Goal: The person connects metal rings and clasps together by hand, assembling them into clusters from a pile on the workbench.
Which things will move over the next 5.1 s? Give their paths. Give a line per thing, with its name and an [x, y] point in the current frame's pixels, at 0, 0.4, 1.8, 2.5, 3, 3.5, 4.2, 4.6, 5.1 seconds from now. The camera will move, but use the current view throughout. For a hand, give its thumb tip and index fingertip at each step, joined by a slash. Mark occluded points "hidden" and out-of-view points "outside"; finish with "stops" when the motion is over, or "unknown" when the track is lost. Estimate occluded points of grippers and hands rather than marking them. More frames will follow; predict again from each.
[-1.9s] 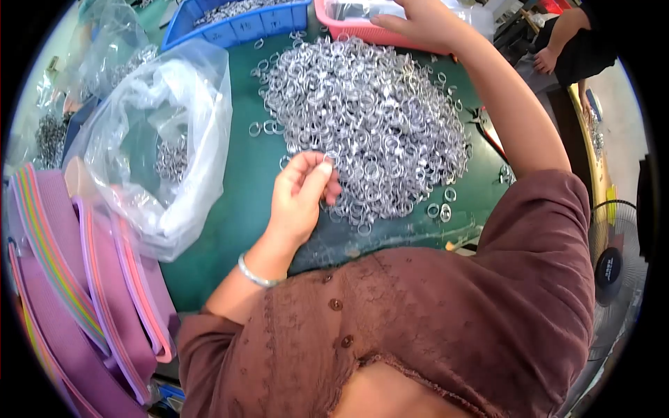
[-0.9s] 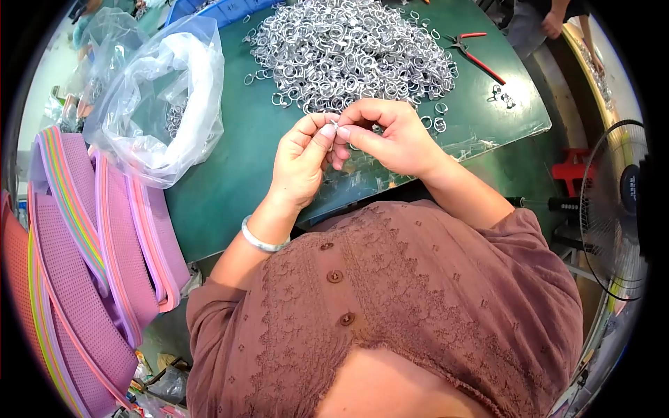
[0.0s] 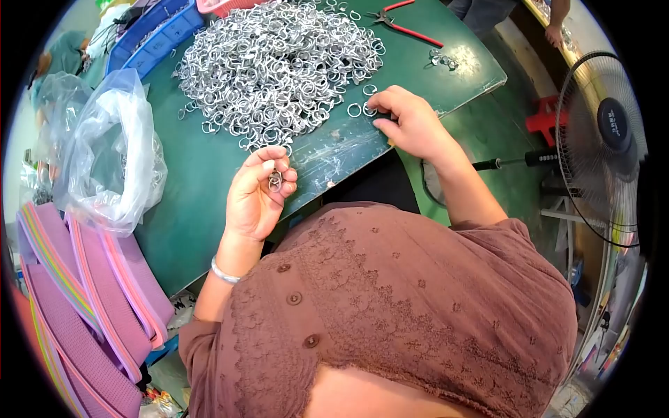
silver metal ring: [369, 109] [361, 107] [325, 114] [292, 149] [294, 150] [286, 148] hidden hidden hidden
silver metal ring: [354, 110] [354, 110] [354, 110] [354, 110] [354, 110] [354, 110] [311, 147] [301, 146] [290, 147]
left hand: [269, 163]/[279, 150] [287, 158]/[294, 154] [294, 154]/[299, 150] [285, 149]/[293, 150] [276, 148]/[284, 150] [272, 152]/[289, 150] [269, 159]/[289, 147] [291, 160]/[296, 156] [288, 153]/[292, 159]
right hand: [382, 116]/[376, 105] [369, 113]/[370, 109] [333, 122]/[329, 113] [300, 157]/[292, 141] [297, 158]/[295, 141] [319, 136]/[313, 125] [312, 147]/[314, 137] [309, 148]/[302, 137] [308, 156]/[288, 147]

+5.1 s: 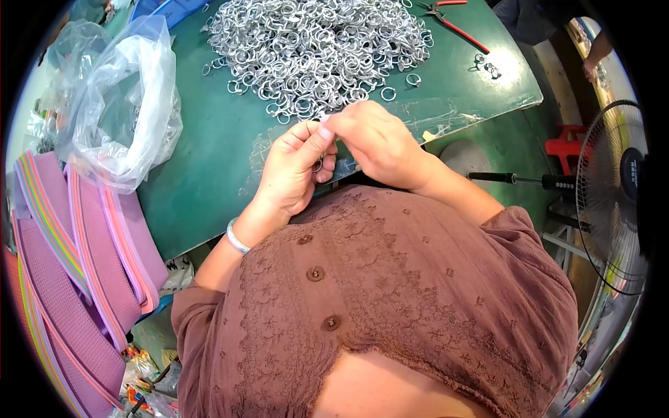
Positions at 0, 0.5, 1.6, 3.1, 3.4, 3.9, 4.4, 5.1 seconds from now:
bunch of silver metal rings: [318, 163] [317, 155] [317, 169] [319, 146] [316, 151] [314, 162] [310, 163] [310, 157]
silver metal ring: [388, 93] [389, 93] [341, 127] hidden hidden hidden hidden hidden
silver metal ring: [413, 79] [413, 79] [413, 79] [411, 81] [402, 80] [345, 115] [335, 118] [323, 123]
left hand: [325, 127]/[328, 134] [323, 128]/[333, 124] [332, 143]/[339, 143] [323, 135]/[333, 122] [316, 141]/[331, 124] [325, 132]/[333, 123] [323, 130]/[327, 125] [311, 124]/[325, 129]
right hand: [346, 134]/[329, 121] [394, 100]/[397, 89] [352, 121]/[338, 99] [414, 89]/[416, 77] [405, 91]/[407, 85] [351, 121]/[343, 117] [341, 124]/[341, 120] [352, 116]/[347, 101]

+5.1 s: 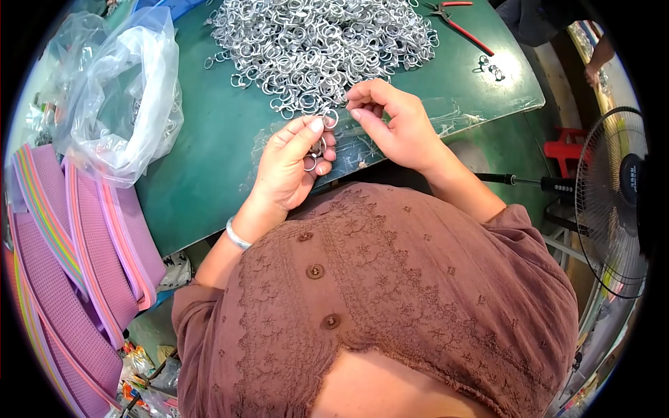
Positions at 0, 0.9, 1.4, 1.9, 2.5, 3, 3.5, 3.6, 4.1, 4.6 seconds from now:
bunch of silver metal rings: [315, 154] [305, 146] [308, 148] [304, 152] [304, 155] [304, 157] [304, 155] [304, 155] [299, 156] [296, 142]
silver metal ring: hidden hidden [331, 79] [320, 99] [318, 116] [320, 117] [318, 118] [318, 118] [310, 118] hidden
left hand: [317, 120]/[331, 125] [291, 119]/[314, 125] [301, 129]/[318, 121] [310, 119]/[315, 113] [312, 120]/[314, 121] [311, 120]/[316, 118] [309, 123]/[318, 116] [310, 124]/[318, 116] [304, 125]/[315, 115] [297, 131]/[307, 110]
right hand: [359, 113]/[355, 98] [334, 82]/[332, 72] [334, 82]/[337, 72] [331, 101]/[326, 66] [333, 116]/[321, 75] [336, 115]/[325, 76] [353, 89]/[349, 79] [347, 87]/[344, 77] [326, 85]/[327, 75] [328, 86]/[321, 75]

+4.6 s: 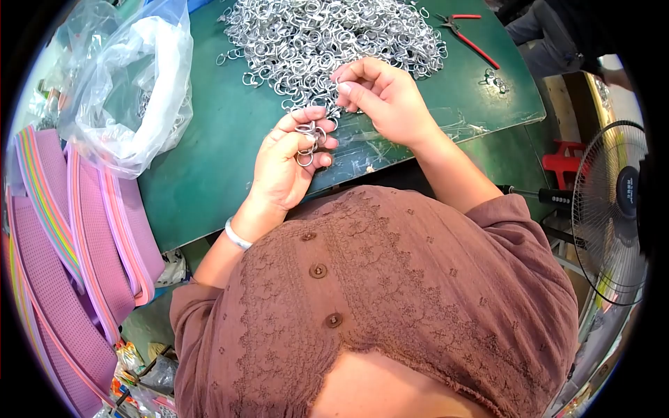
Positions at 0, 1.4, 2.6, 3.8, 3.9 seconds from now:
right hand: [343, 90]/[336, 79] [361, 97]/[356, 85] [343, 84]/[343, 78] [392, 60]/[392, 54] [395, 60]/[394, 53]

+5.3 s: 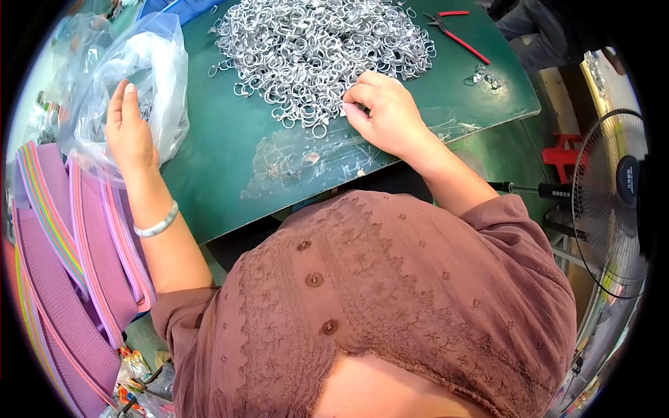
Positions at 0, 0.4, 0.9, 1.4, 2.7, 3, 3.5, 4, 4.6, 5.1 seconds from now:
bunch of silver metal rings: hidden [340, 101] [305, 124] [305, 131] [297, 137] [296, 138] hidden hidden [293, 164] [288, 162]
silver metal ring: hidden hidden hidden hidden [334, 91] [320, 108] [310, 132] [308, 132] [303, 139] hidden
left hand: [129, 86]/[126, 80] [231, 117]/[235, 105] [299, 133]/[304, 128] [299, 137]/[302, 128] [295, 140]/[303, 134] [295, 142]/[301, 132] [302, 138]/[308, 132] [298, 140]/[305, 142] [295, 137]/[305, 145] [281, 138]/[296, 144]
right hand: [347, 107]/[351, 102] [348, 101]/[346, 100] [318, 131]/[313, 127] [318, 134]/[316, 128] [342, 91]/[342, 88] [329, 112]/[328, 104] [317, 133]/[308, 109] [323, 133]/[321, 127] [332, 95]/[329, 87] [313, 76]/[313, 71]

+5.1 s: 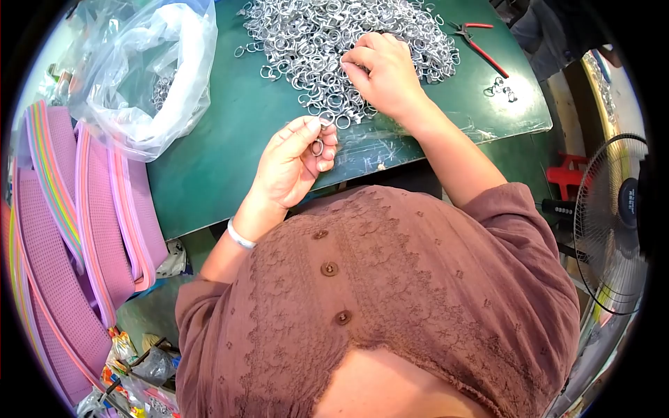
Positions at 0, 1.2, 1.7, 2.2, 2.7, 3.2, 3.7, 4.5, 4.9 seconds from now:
left hand: [312, 121]/[326, 129] [326, 118]/[332, 111] [325, 119]/[331, 115] [323, 117]/[329, 119] [309, 120]/[316, 120] [313, 120]/[320, 119] [316, 111]/[327, 116] [312, 117]/[320, 122] [318, 119]/[327, 124]
right hand: [346, 66]/[347, 62] [345, 117]/[338, 85] [344, 118]/[343, 95] [348, 117]/[338, 111] [360, 83]/[357, 76] [359, 87]/[357, 83] [347, 117]/[342, 111] [346, 118]/[344, 111] [349, 123]/[344, 115]

